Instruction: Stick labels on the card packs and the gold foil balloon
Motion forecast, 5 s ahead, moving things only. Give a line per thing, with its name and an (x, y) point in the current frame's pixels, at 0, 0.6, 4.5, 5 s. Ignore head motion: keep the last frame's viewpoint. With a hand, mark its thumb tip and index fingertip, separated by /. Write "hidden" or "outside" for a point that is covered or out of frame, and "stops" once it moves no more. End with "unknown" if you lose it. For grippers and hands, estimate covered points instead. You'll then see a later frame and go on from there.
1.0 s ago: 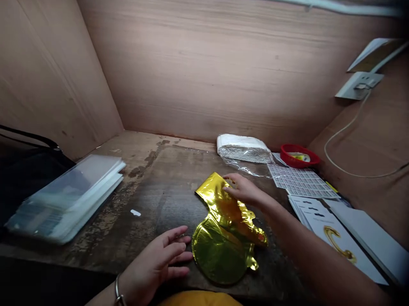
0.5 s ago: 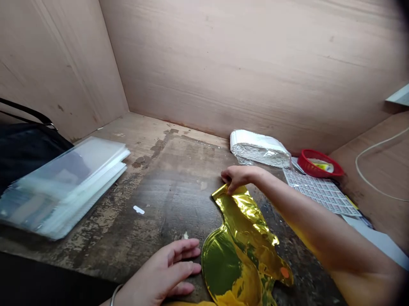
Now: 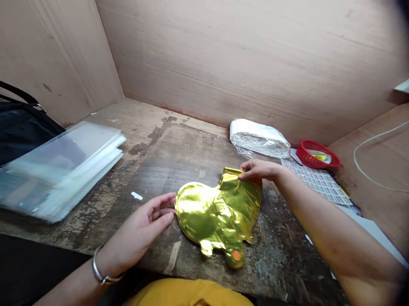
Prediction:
gold foil balloon bundle: (220, 212) (204, 206) hidden (205, 202)
CE label sticker sheet: (318, 182) (318, 182) (347, 175) (324, 270)
right hand: (235, 179)/(243, 181) (230, 184)/(232, 179) (375, 183)/(373, 187) (404, 285)/(383, 269)

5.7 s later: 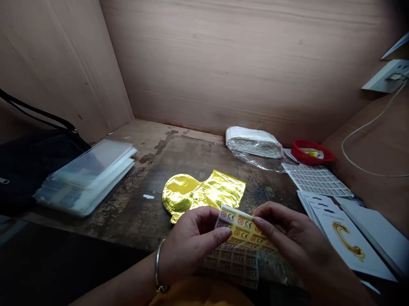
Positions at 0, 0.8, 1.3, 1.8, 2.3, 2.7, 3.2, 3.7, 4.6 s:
CE label sticker sheet: (235, 245) (218, 235) (216, 228) (215, 232) (216, 233) (215, 234) (218, 236) (215, 239) (228, 236)
left hand: (236, 229)/(235, 226) (219, 221)/(223, 227) (211, 227)/(220, 231) (213, 232)/(216, 245) (213, 229)/(219, 239) (213, 235)/(215, 246) (214, 229)/(219, 239) (213, 233)/(218, 243) (208, 229)/(220, 235)
right hand: (253, 220)/(253, 229) (226, 225)/(219, 220) (221, 223)/(215, 218) (219, 226)/(216, 226) (221, 224)/(216, 223) (221, 230)/(216, 233) (222, 228)/(216, 224) (221, 229)/(223, 245) (236, 209)/(236, 210)

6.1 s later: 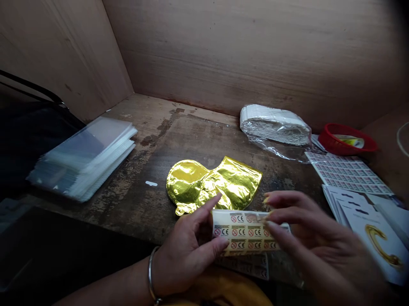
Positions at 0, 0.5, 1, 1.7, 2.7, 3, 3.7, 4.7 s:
CE label sticker sheet: (246, 238) (195, 239) (156, 240) stops
right hand: (261, 231)/(260, 232) (249, 217)/(248, 221) (211, 207)/(213, 215) (207, 209)/(210, 218) (204, 212)/(209, 221) (206, 213)/(210, 222) (209, 208)/(215, 200) (210, 214)/(215, 225)

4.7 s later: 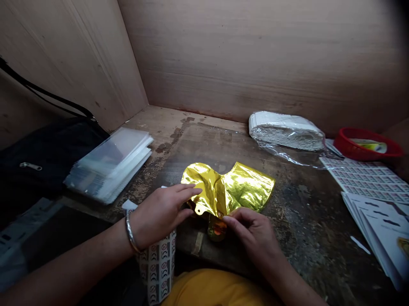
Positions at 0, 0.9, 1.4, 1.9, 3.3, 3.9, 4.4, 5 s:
gold foil balloon bundle: (225, 190) (229, 194) (228, 196) (230, 197) (232, 199) (230, 200) (217, 199) (216, 197)
left hand: (190, 209)/(202, 192) (187, 211)/(204, 215) unknown
right hand: (226, 218)/(230, 229) (281, 170)/(282, 176) (309, 169)/(310, 165) (284, 184)/(285, 172) (301, 156)/(296, 160) (266, 193)/(269, 180) (249, 180)/(248, 171) (285, 143)/(265, 158)

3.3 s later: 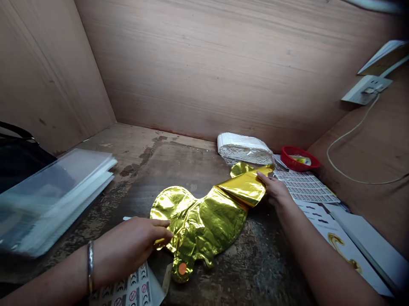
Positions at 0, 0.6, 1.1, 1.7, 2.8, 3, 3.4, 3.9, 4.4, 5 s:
gold foil balloon bundle: (204, 221) (202, 223) (189, 224) (188, 222) (181, 230) stops
CE label sticker sheet: (133, 287) (133, 287) (133, 287) (133, 287) outside (160, 298) (173, 298) (180, 300) outside outside
left hand: (151, 243)/(179, 245) (147, 224)/(158, 203) (131, 244)/(147, 225) (127, 242)/(147, 227) (85, 235)/(88, 221) (133, 231)/(140, 222) (146, 286)/(141, 235) (162, 294)/(164, 282) (168, 300)/(176, 293) outside/(178, 304)
right hand: (259, 172)/(256, 175) (234, 210)/(237, 196) (218, 199)/(218, 189) (245, 162)/(231, 176) (209, 278)/(186, 242) (199, 285)/(194, 242) (207, 276)/(208, 238) (200, 268)/(205, 266) (176, 300)/(166, 293) (177, 299)/(169, 300)

